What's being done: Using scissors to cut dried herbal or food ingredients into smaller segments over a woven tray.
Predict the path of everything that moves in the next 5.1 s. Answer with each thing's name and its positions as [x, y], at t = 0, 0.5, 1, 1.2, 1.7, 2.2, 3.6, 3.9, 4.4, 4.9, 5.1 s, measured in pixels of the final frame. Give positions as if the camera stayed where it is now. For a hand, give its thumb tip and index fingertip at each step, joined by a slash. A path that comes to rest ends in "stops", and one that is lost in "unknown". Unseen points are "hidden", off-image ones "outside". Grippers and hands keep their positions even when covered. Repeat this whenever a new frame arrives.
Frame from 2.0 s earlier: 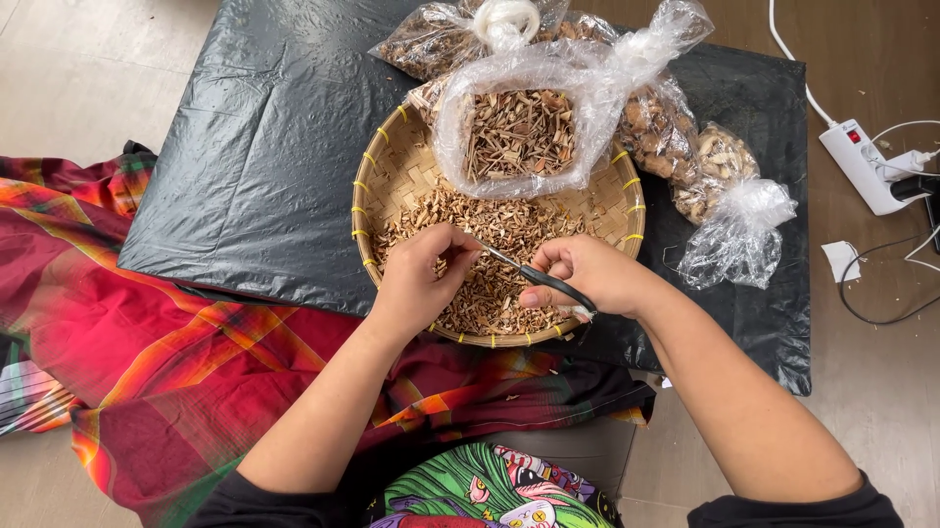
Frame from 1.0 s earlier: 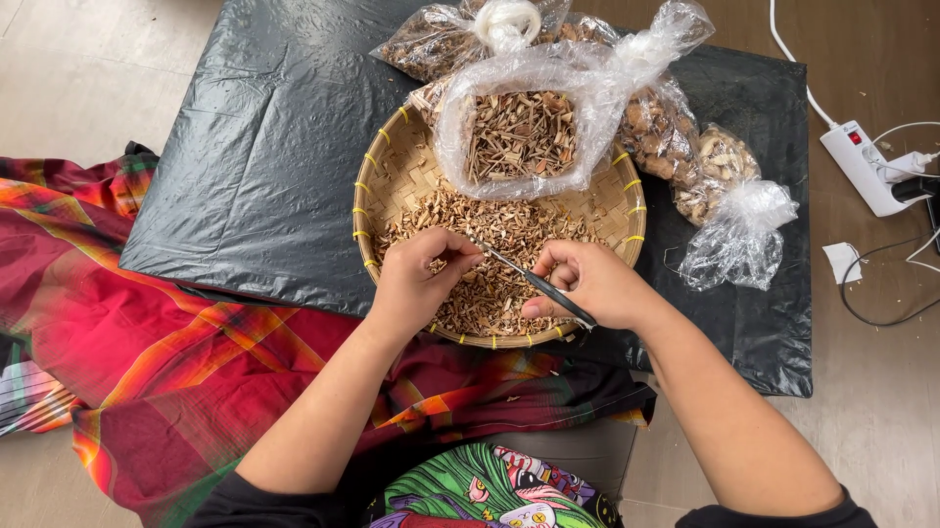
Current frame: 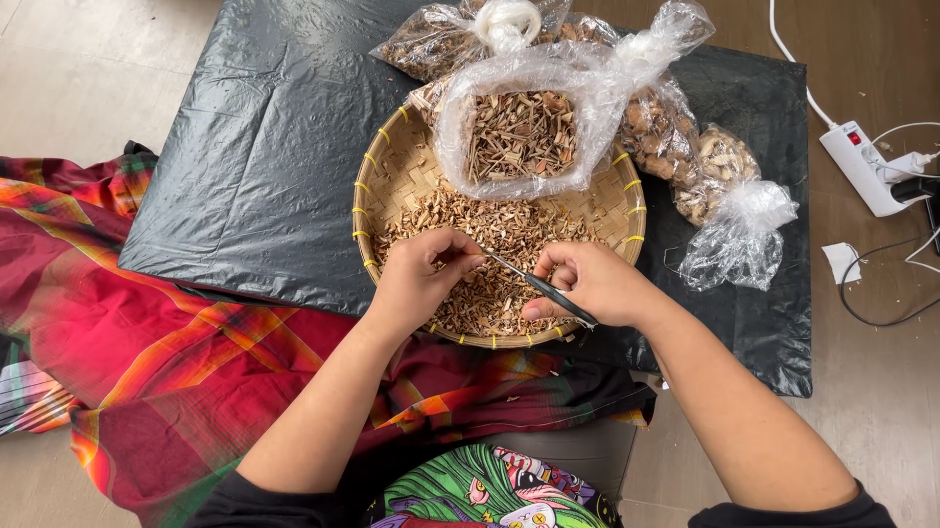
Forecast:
left hand: [477, 260]/[474, 259] [474, 255]/[466, 250] [475, 257]/[469, 253] [476, 257]/[469, 253] [471, 246]/[469, 253] [468, 253]/[465, 266] [467, 245]/[463, 256] [469, 241]/[463, 254] [470, 245]/[468, 253] stops

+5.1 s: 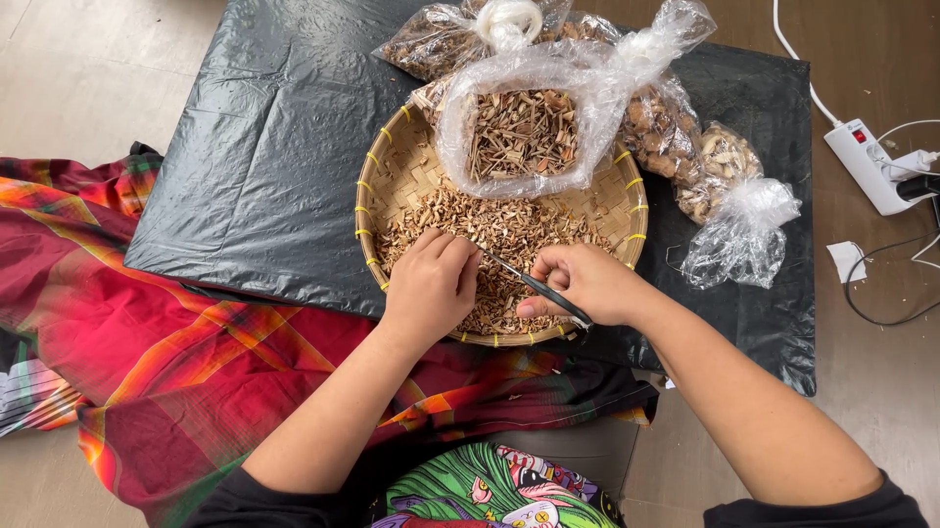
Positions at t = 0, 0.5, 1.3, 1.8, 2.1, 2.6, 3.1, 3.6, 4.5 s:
black-handled scissors: [533, 283] [533, 286] [550, 254] [603, 242] [607, 239] [604, 238] [604, 232] [605, 253] [565, 374]
left hand: [473, 249]/[469, 259] [480, 254]/[474, 258] [476, 252]/[469, 256] [477, 261]/[490, 261] [582, 340]/[585, 340] [574, 324]/[568, 327] [556, 284]/[552, 282] [560, 389]/[565, 386] [514, 406]/[518, 383]
right hand: [520, 315]/[538, 294] [518, 315]/[538, 295] [529, 288]/[548, 243] [573, 254]/[617, 233] [576, 250]/[621, 229] [576, 246]/[620, 227] [576, 242]/[623, 225] [578, 246]/[621, 242] [548, 383]/[562, 358]

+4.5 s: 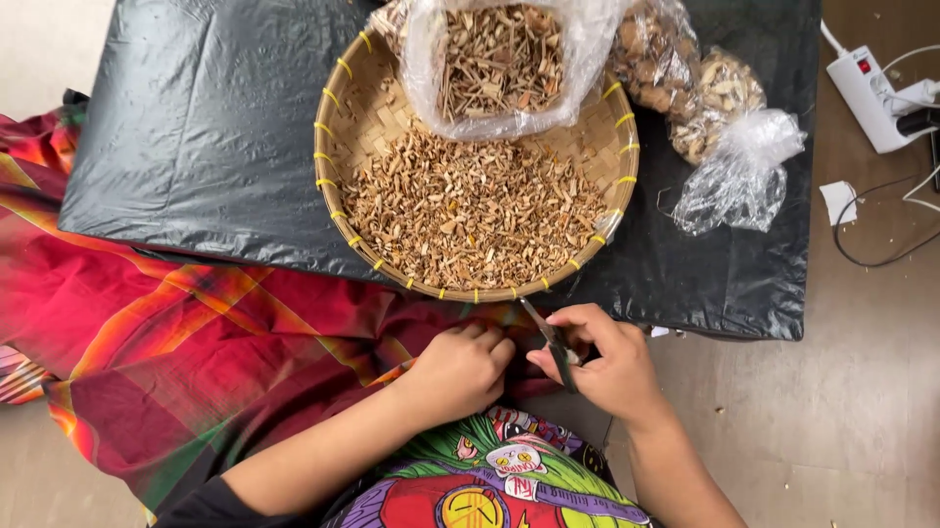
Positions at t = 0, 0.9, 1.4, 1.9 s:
black-handled scissors: [554, 342] [596, 148] [612, 137] [624, 128]
left hand: [499, 371]/[503, 348] [474, 208]/[485, 204] [498, 111]/[509, 106] [513, 106]/[514, 91]
right hand: [535, 351]/[551, 325] [561, 179]/[595, 139] [574, 167]/[628, 129] [582, 183]/[659, 148]

